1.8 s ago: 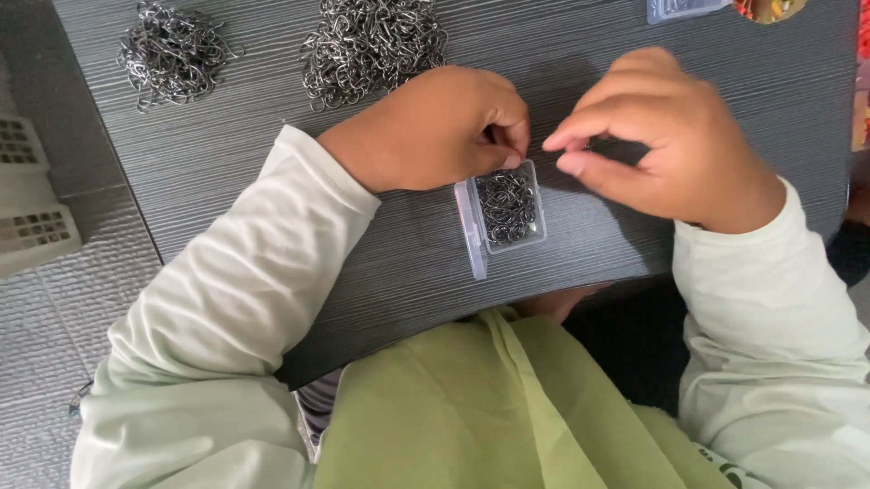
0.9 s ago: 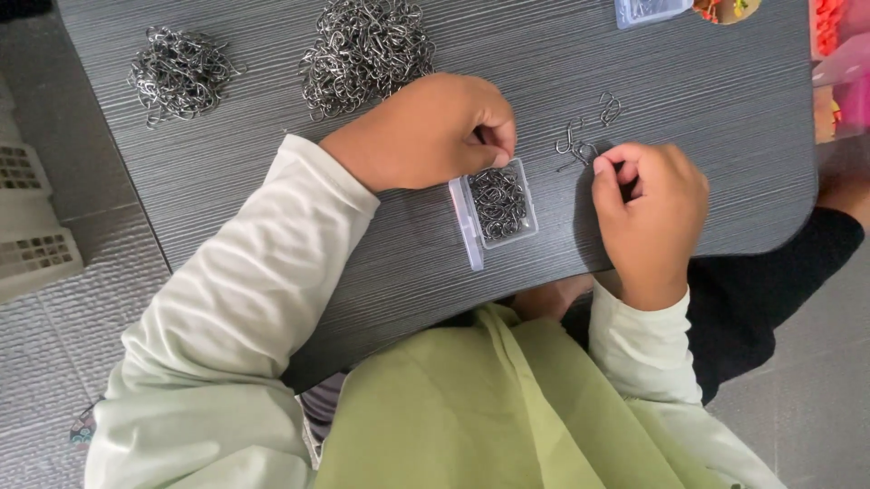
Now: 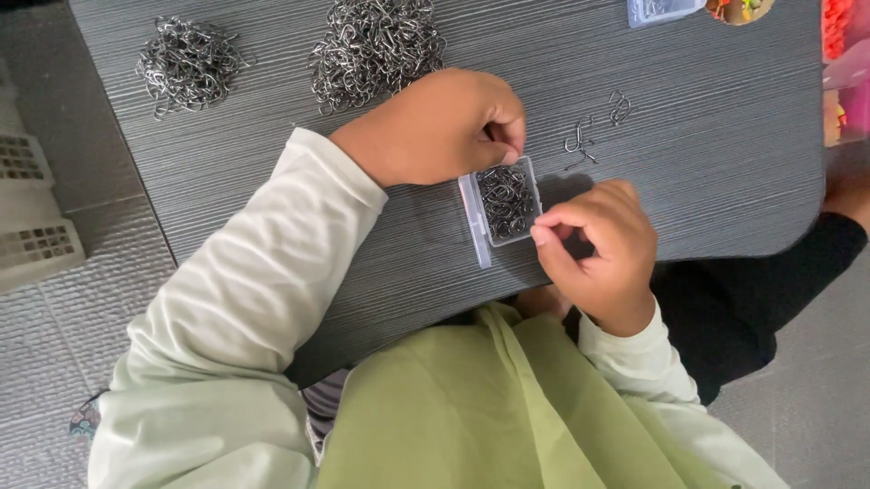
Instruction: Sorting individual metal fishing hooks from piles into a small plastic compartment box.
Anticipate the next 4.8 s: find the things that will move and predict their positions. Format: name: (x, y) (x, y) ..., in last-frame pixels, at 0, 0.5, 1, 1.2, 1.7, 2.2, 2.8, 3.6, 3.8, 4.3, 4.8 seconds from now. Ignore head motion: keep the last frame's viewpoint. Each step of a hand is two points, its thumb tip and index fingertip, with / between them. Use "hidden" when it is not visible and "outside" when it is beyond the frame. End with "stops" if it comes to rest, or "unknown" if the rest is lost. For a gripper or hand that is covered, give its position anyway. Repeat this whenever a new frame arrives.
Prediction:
single metal fishing hook: (589, 152) (592, 153) (595, 154) (597, 158) (529, 237) hidden hidden hidden hidden hidden hidden
single metal fishing hook: (589, 121) (589, 121) (589, 121) (589, 121) (589, 121) (589, 121) (589, 121) (589, 121) (589, 126) (588, 173) (585, 177)
right hand: (538, 228)/(544, 226) (604, 170)/(618, 159) (606, 166)/(615, 168) (611, 176)/(616, 176) (544, 235)/(552, 230) (597, 166)/(602, 151) (592, 175)/(598, 165) (580, 182)/(580, 149) (611, 156)/(593, 122) (612, 168)/(606, 149) (598, 175)/(595, 164)

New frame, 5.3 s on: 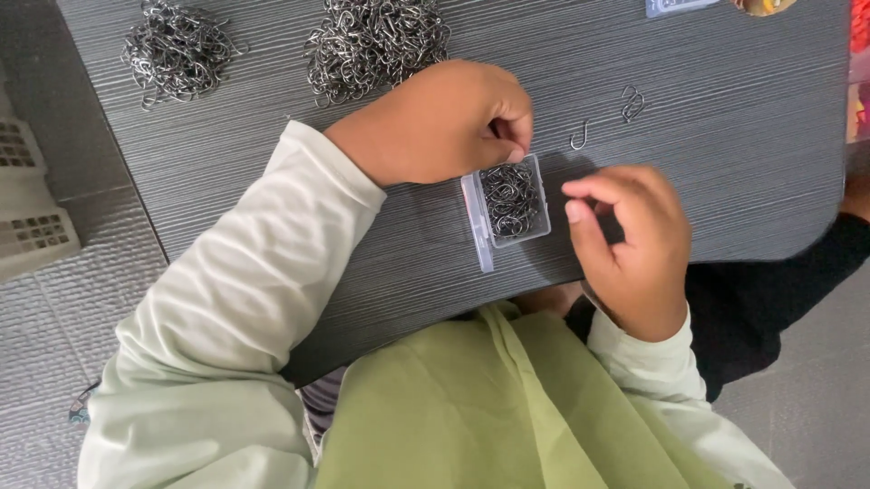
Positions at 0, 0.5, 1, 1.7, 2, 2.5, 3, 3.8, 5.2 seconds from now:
single metal fishing hook: (580, 137) (584, 133) (547, 185) (557, 171) hidden hidden hidden hidden hidden
single metal fishing hook: (635, 102) (635, 102) (635, 102) (635, 102) (635, 102) (633, 108) (556, 171) hidden hidden
left hand: (503, 156)/(509, 150) (504, 158)/(507, 152) (502, 157)/(505, 151) (504, 156)/(507, 151) (503, 154)/(512, 150) (505, 155)/(515, 151) (502, 155)/(512, 152) (502, 157)/(509, 153) (486, 135)/(528, 141)
right hand: (572, 207)/(574, 188) (579, 150)/(599, 139) (591, 171)/(598, 168) (562, 193)/(573, 186) (623, 166)/(623, 147) (644, 125)/(651, 116) (579, 191)/(588, 182) (627, 125)/(636, 113) (652, 106)/(654, 85)

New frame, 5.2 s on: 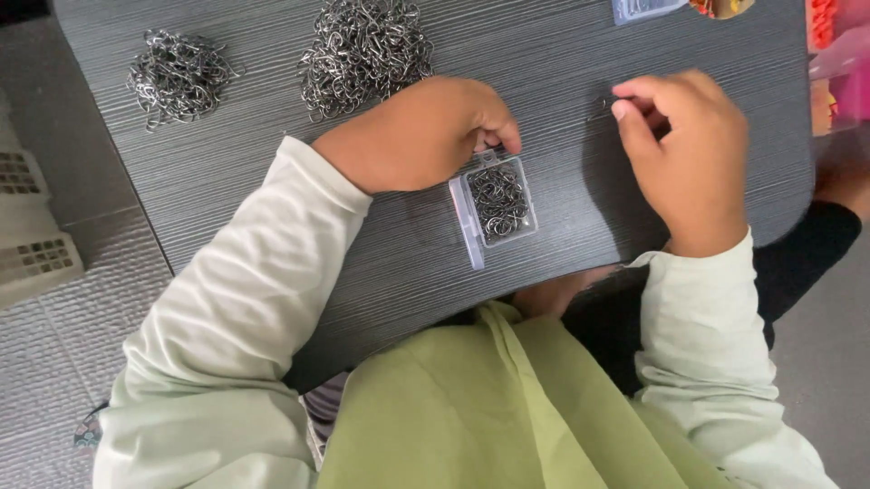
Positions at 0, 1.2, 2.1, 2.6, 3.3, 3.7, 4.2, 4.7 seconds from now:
clear hook box with red size 8 label: (496, 204) (491, 195) (504, 182) (626, 31) outside outside stops
left hand: (469, 145)/(508, 147) (476, 225)/(490, 189) (487, 228)/(484, 152) (493, 234)/(494, 140) (487, 241)/(494, 155) (490, 240)/(491, 153) (514, 233)/(533, 164) (392, 82)/(311, 1)
right hand: (622, 110)/(620, 90) (570, 167)/(566, 138) (496, 207)/(522, 139) (585, 78)/outside outside outside outside outside

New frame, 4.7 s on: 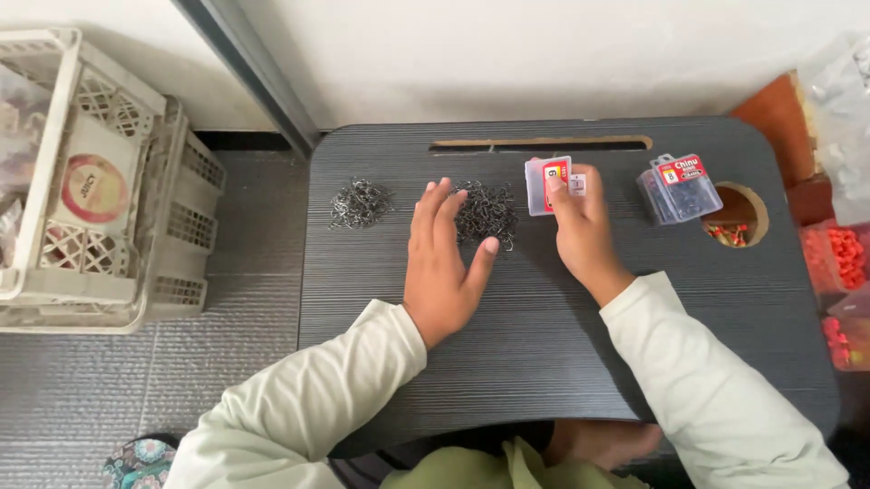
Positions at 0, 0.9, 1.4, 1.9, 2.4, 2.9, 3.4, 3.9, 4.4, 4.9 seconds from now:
clear hook box with red size 6 label: (552, 186) (562, 183) (603, 195) (717, 231) (742, 227) (753, 226) (744, 211) (684, 218) (683, 211) (595, 257)
large pile of metal fishing hooks: (485, 215) (508, 224) (550, 236) (591, 247) (630, 258) stops
left hand: (493, 236)/(462, 191) (497, 212)/(485, 169) (575, 209)/(553, 187) (674, 244)/(648, 217) (599, 316)/(663, 205) (598, 293)/(653, 182) (604, 293)/(662, 197) (652, 266)/(672, 194) (643, 250)/(663, 182) (574, 289)/(576, 235)
right hand: (551, 178)/(554, 174) (594, 173)/(576, 169) (606, 182)/(589, 179) (715, 228)/(691, 220) (749, 229)/(729, 220) (769, 229)/(756, 223) (736, 219)/(742, 202) (654, 237)/(682, 225) (630, 246)/(670, 218) (677, 236)/(659, 224)

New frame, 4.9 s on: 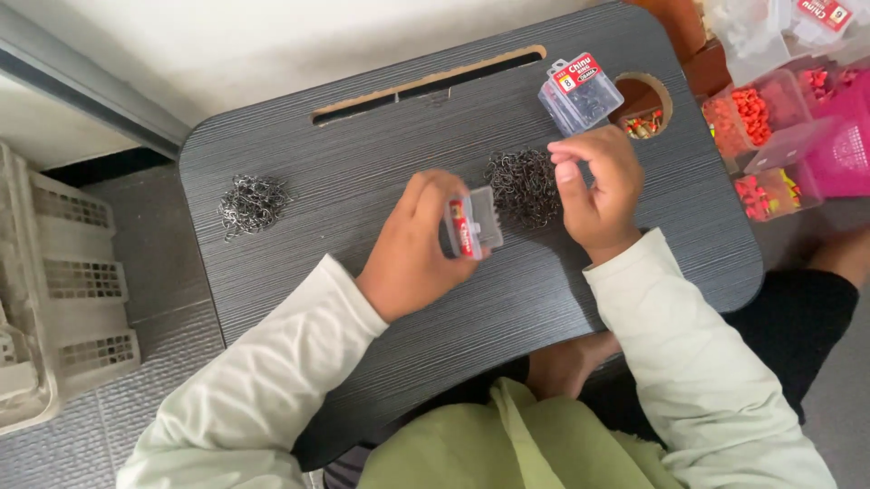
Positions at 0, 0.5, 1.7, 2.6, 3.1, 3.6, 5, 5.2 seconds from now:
clear hook box with red size 6 label: (472, 224) (467, 277) (457, 278) (463, 268) (466, 267) (464, 274) (456, 287) (456, 288)
left hand: (481, 245)/(463, 190) (469, 330)/(457, 247) (438, 301)/(469, 255) (445, 268)/(448, 261) (452, 280)/(454, 250) (440, 292)/(463, 253) (421, 292)/(468, 268) (421, 292)/(468, 268)
right hand: (564, 159)/(546, 150) (554, 232)/(546, 212) (547, 249)/(519, 262) (556, 244)/(522, 244) (555, 247)/(520, 246) (578, 237)/(546, 238) (574, 238)/(546, 240) (561, 244)/(529, 250)

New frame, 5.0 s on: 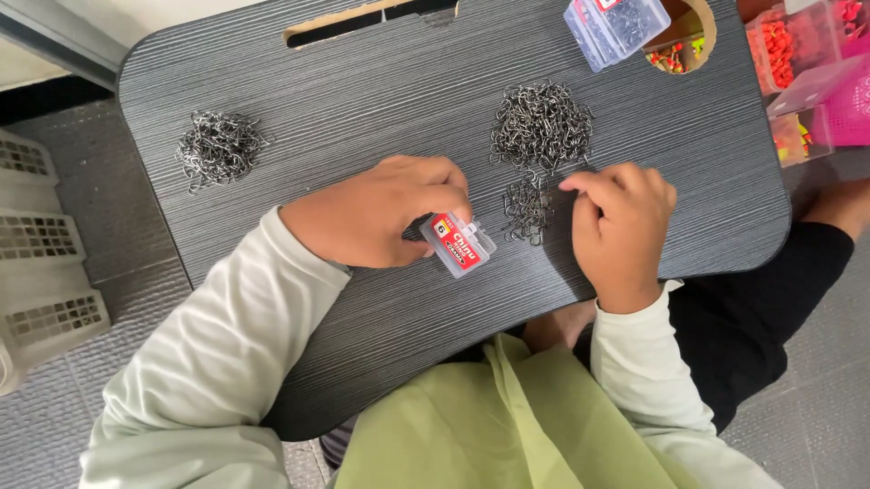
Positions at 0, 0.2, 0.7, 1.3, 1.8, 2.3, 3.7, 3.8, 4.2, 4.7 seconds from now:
single metal fishing hook: hidden hidden hidden hidden hidden hidden (546, 207) (545, 206) (525, 228) (454, 247)
left hand: (418, 248)/(473, 222) (418, 248)/(473, 222) (419, 248)/(464, 225) (417, 251)/(458, 228) (419, 256)/(465, 233) (422, 251)/(459, 225) (402, 254)/(438, 243) (405, 257)/(435, 244) (406, 260)/(432, 243) (409, 263)/(429, 243)
right hand: (590, 189)/(559, 191) (575, 195)/(538, 202) (575, 196)/(540, 205) (574, 192)/(530, 185) (555, 207)/(525, 223) (555, 227)/(524, 232) (556, 218)/(563, 212) (555, 217)/(562, 211) (542, 238)/(544, 229) (505, 259)/(500, 240)

